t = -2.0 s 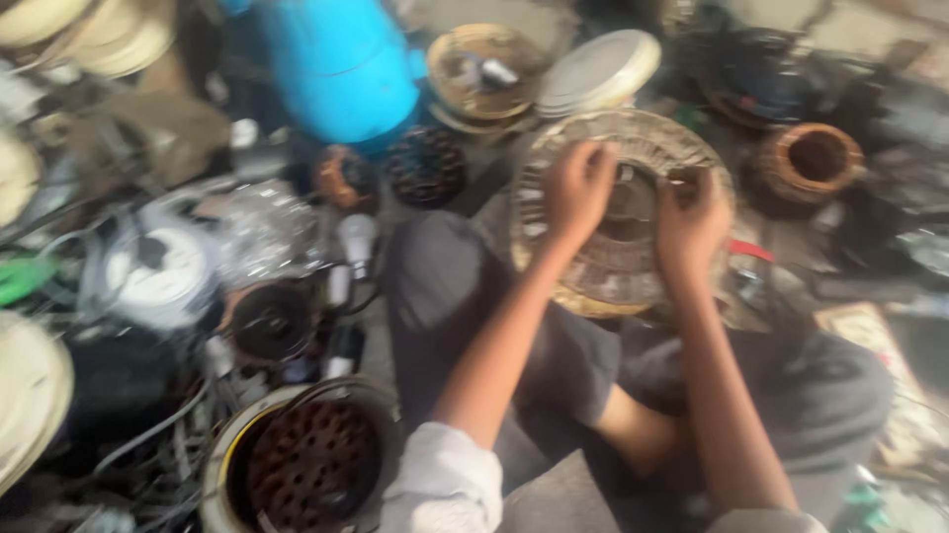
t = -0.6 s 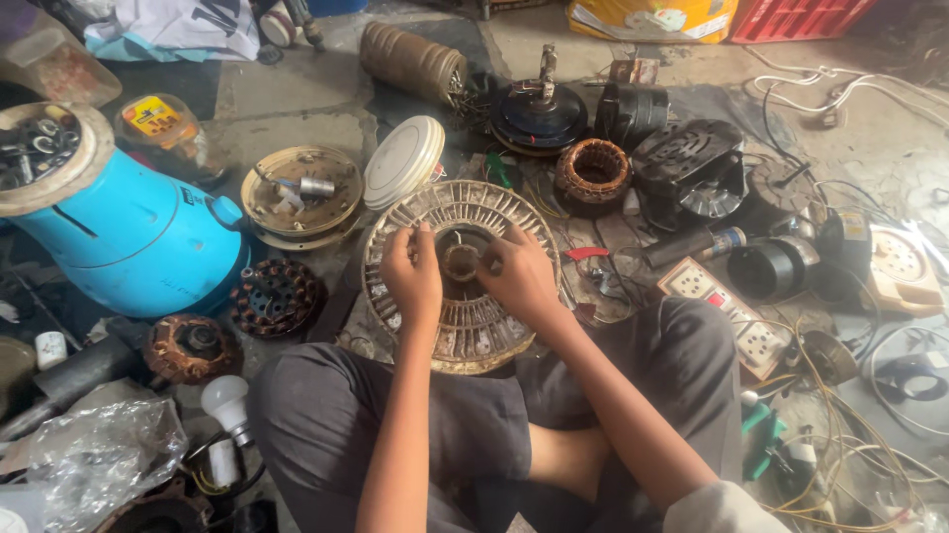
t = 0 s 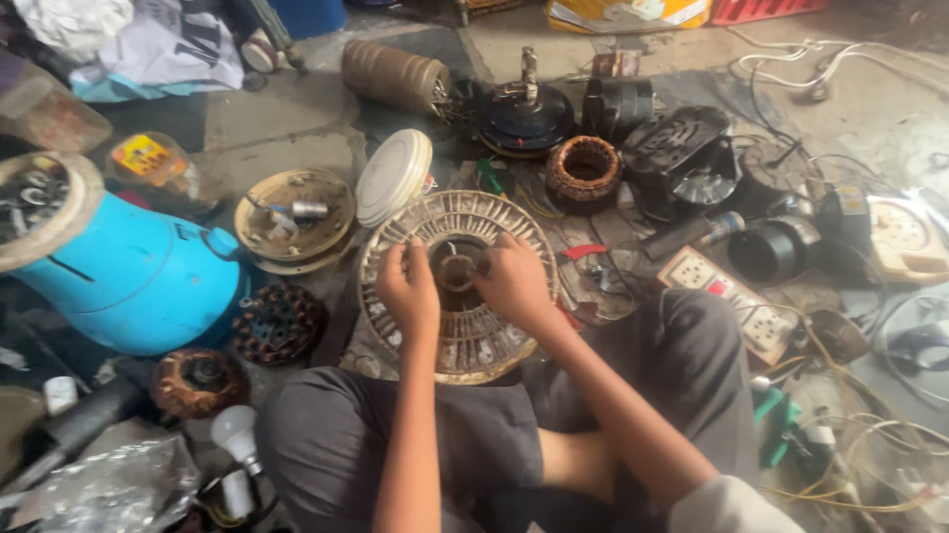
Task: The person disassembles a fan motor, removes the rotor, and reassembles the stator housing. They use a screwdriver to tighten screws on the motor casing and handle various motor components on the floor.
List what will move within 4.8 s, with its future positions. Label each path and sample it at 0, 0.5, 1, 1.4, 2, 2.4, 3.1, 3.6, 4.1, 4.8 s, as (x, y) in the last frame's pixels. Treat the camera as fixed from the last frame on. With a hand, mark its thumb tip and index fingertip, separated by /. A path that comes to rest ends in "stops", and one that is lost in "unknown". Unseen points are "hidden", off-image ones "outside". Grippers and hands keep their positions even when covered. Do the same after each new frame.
white ceiling fan motor: (394, 176) (394, 176) (394, 176) (394, 176) (394, 176) (391, 177) (396, 180) (391, 84) (442, 277) (443, 270)
left hand: (415, 242)/(416, 249) (365, 189)/(372, 194) (342, 212)/(348, 211) (341, 209)/(348, 207) (344, 208)/(350, 207) (347, 212)/(358, 213) (375, 199)/(390, 208) (304, 122)/(347, 101) (326, 229)/(352, 234) (384, 241)/(400, 211)
right hand: (474, 275)/(485, 270) (470, 273)/(482, 273) (472, 278)/(474, 269) (469, 275)/(471, 262) (479, 264)/(483, 262) (440, 159)/(466, 130) (403, 143)/(422, 148) (424, 100)/(439, 58) (552, 275)/(510, 206) (489, 228)/(479, 210)

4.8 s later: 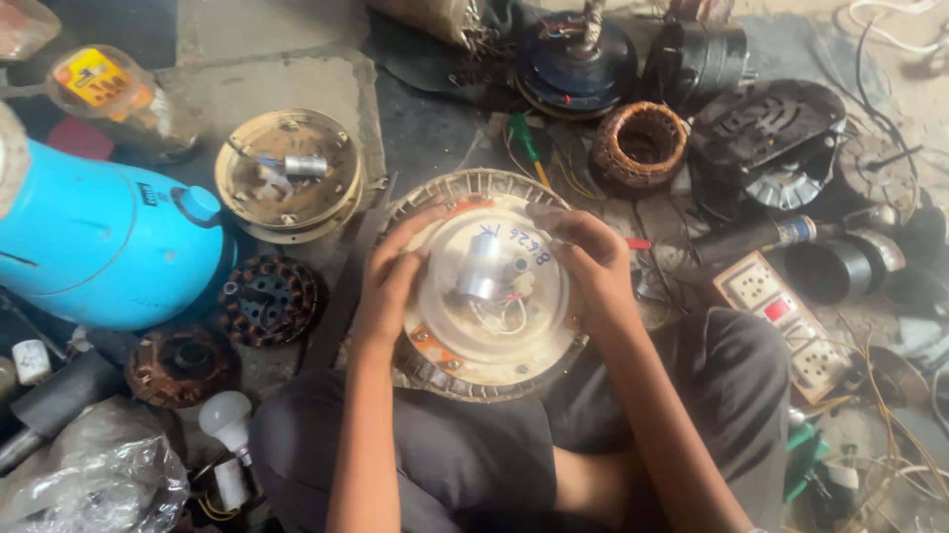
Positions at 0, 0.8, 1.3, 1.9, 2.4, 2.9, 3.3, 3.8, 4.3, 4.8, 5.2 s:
white ceiling fan motor: (489, 293) (489, 287) (495, 326) (531, 328) (504, 324) (489, 305) (497, 300) (479, 272) (477, 261) (444, 239) (455, 244)
left hand: (421, 258)/(444, 217) (377, 242)/(392, 234) (427, 317)/(431, 293) (481, 331)/(500, 311) (460, 335)/(456, 318) (434, 321)/(423, 323) (452, 316)/(439, 297) (449, 285)/(427, 255) (458, 277)/(440, 242) (449, 264)/(435, 223) (467, 264)/(460, 220)
right hand: (556, 253)/(546, 226) outside/(765, 531) outside/(779, 527) outside (821, 501)/(851, 477) outside outside/(898, 524) (714, 496)/(718, 459) (719, 474)/(719, 446) (726, 489)/(729, 465) (704, 489)/(705, 466)

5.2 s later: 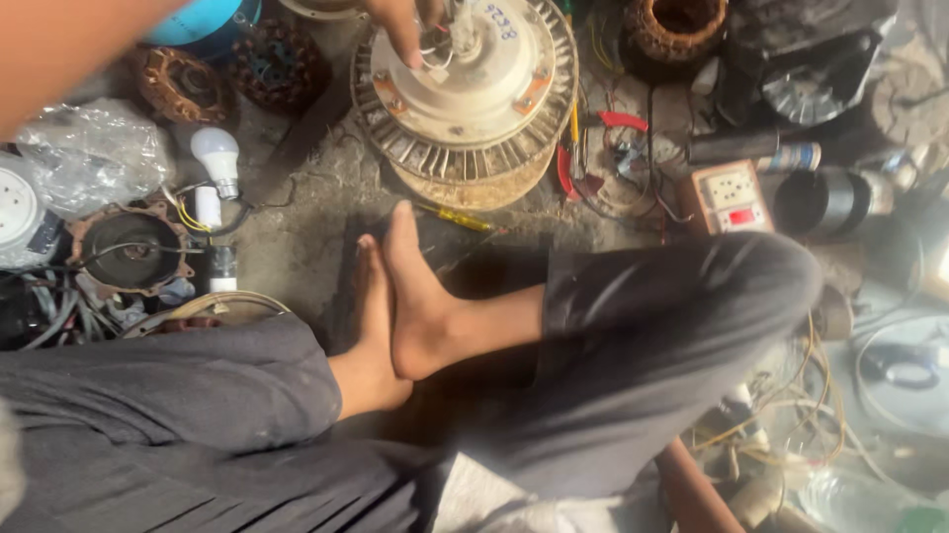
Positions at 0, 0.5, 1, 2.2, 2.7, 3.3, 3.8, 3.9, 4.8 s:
white ceiling fan motor: (464, 62) (436, 82) (446, 90) (469, 79) (467, 79) (461, 79) (453, 74) (451, 74) (444, 77)
small yellow screwdriver: (455, 218) (455, 218) (455, 218) (519, 129) (514, 122) (524, 105) (529, 93) stops
left hand: (469, 84)/(476, 42) (445, 40)/outside (420, 95)/(411, 59) (460, 81)/(432, 60) (459, 73)/(436, 60) (463, 63)/(440, 66) (456, 58)/(432, 62) stops
right hand: (613, 380)/(623, 363) (654, 435)/(643, 420) (518, 277)/(509, 255) (524, 162)/(538, 129) (522, 161)/(528, 122) (540, 131)/(538, 109) (542, 93)/(531, 112) (532, 101)/(536, 95) (519, 87)/(505, 115)

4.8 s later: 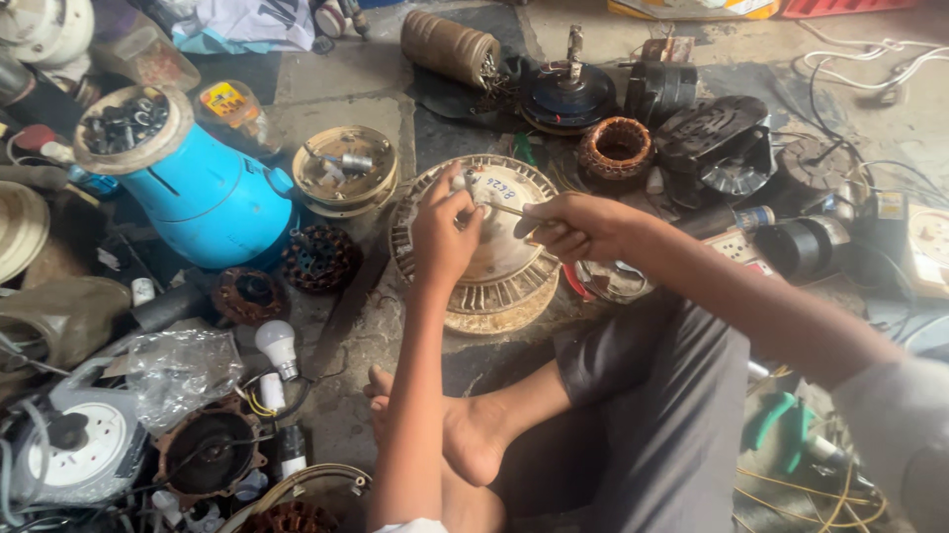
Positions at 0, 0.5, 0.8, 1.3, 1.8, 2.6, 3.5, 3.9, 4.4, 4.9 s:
white ceiling fan motor: (477, 222) (476, 219) (485, 221) (492, 219) (500, 217) (496, 218) (490, 219) (494, 215) (492, 198) (493, 191)
small yellow screwdriver: (528, 216) (527, 206) (534, 215) (548, 240) (534, 243) (526, 230) (535, 231) (547, 235) (536, 210) (531, 191)
left hand: (481, 209)/(467, 216) (482, 206)/(467, 212) (488, 208)/(470, 214) (492, 214)/(471, 221) (491, 213)/(469, 217) (492, 211)/(472, 217) (492, 208)/(468, 215) (505, 174)/(487, 155) (492, 141)/(481, 136) (489, 134)/(480, 130)
right hand: (533, 213)/(527, 235) (525, 219)/(539, 207) (541, 218)/(530, 218) (565, 239)/(552, 250) (543, 237)/(524, 246) (530, 230)/(524, 241) (526, 234)/(527, 228) (554, 243)/(544, 238) (533, 221)/(536, 200) (531, 203)/(538, 193)

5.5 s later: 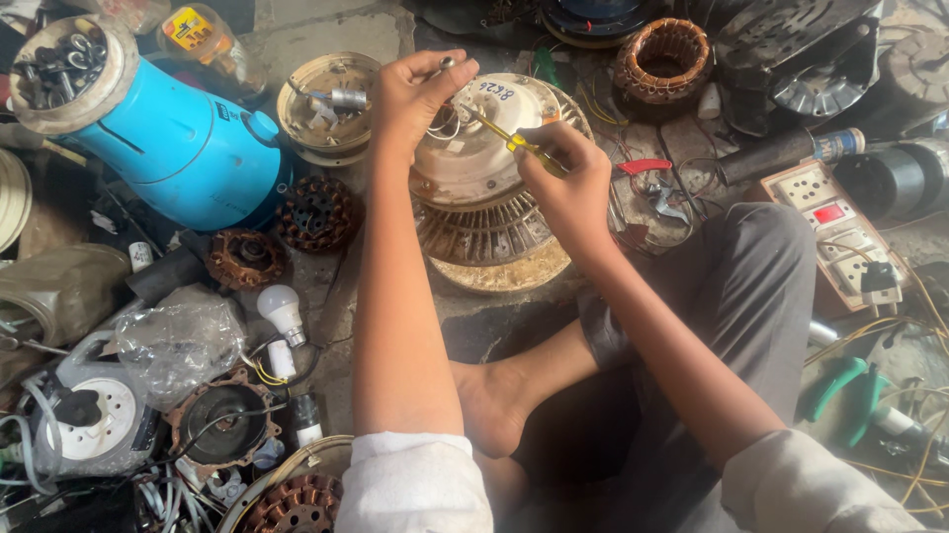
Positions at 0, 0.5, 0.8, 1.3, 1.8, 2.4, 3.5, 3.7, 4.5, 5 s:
white ceiling fan motor: (480, 139) (482, 140) (483, 143) (478, 157) (472, 162) (473, 162) (481, 149) (485, 151) (495, 158) (492, 156)
small yellow screwdriver: (517, 142) (513, 148) (499, 154) (515, 160) (538, 165) (528, 177) (536, 184) stops
left hand: (470, 69)/(460, 58) (472, 71)/(463, 57) (476, 74)/(465, 62) (477, 91)/(454, 69) (464, 101)/(441, 71) (467, 157)/(457, 157) (479, 160)/(463, 150) (473, 158)/(458, 154) stops
right hand: (523, 153)/(526, 146) (512, 155)/(521, 135) (502, 154)/(507, 148) (509, 157)/(519, 183) (538, 148)/(550, 172) (534, 176)/(535, 194) (533, 196)/(542, 185) (538, 199)/(545, 195) (534, 195)/(535, 199) (543, 179)/(525, 202)

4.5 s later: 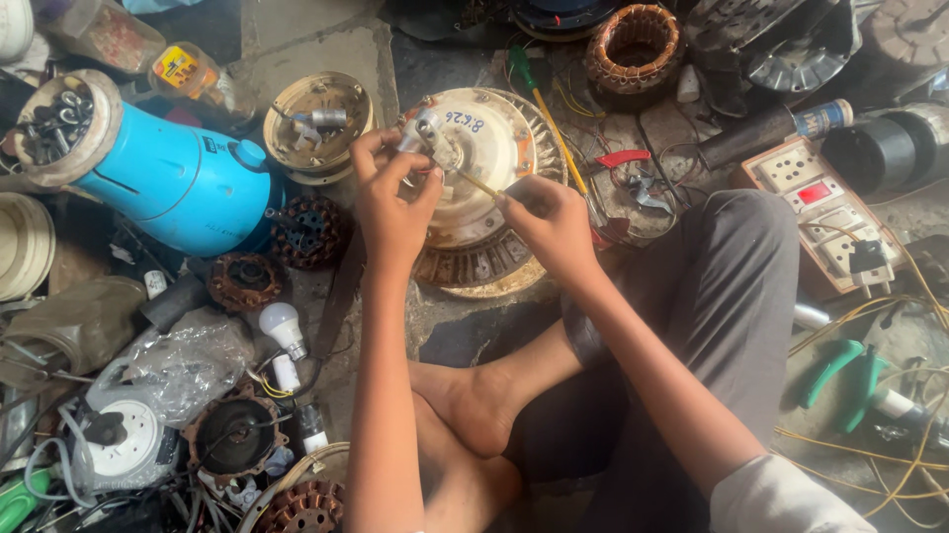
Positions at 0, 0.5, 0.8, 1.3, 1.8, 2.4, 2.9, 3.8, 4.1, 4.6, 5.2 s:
small yellow screwdriver: (501, 198) (502, 192) (497, 185) (498, 179) (501, 178) (509, 179) (504, 188) stops
left hand: (438, 175)/(427, 171) (440, 174)/(427, 173) (438, 174)/(426, 171) (437, 169)/(429, 168) (438, 174)/(430, 172) (460, 182)/(430, 170) (444, 173)/(433, 176) stops
right hand: (503, 201)/(506, 203) (510, 184)/(497, 207) (490, 174)/(491, 213) (494, 177)/(512, 189) (501, 185)/(515, 179) (510, 184)/(515, 185) (510, 186)/(507, 196) (496, 188)/(503, 191) (497, 183)/(497, 204) (493, 182)/(502, 197) (487, 198)/(498, 140)

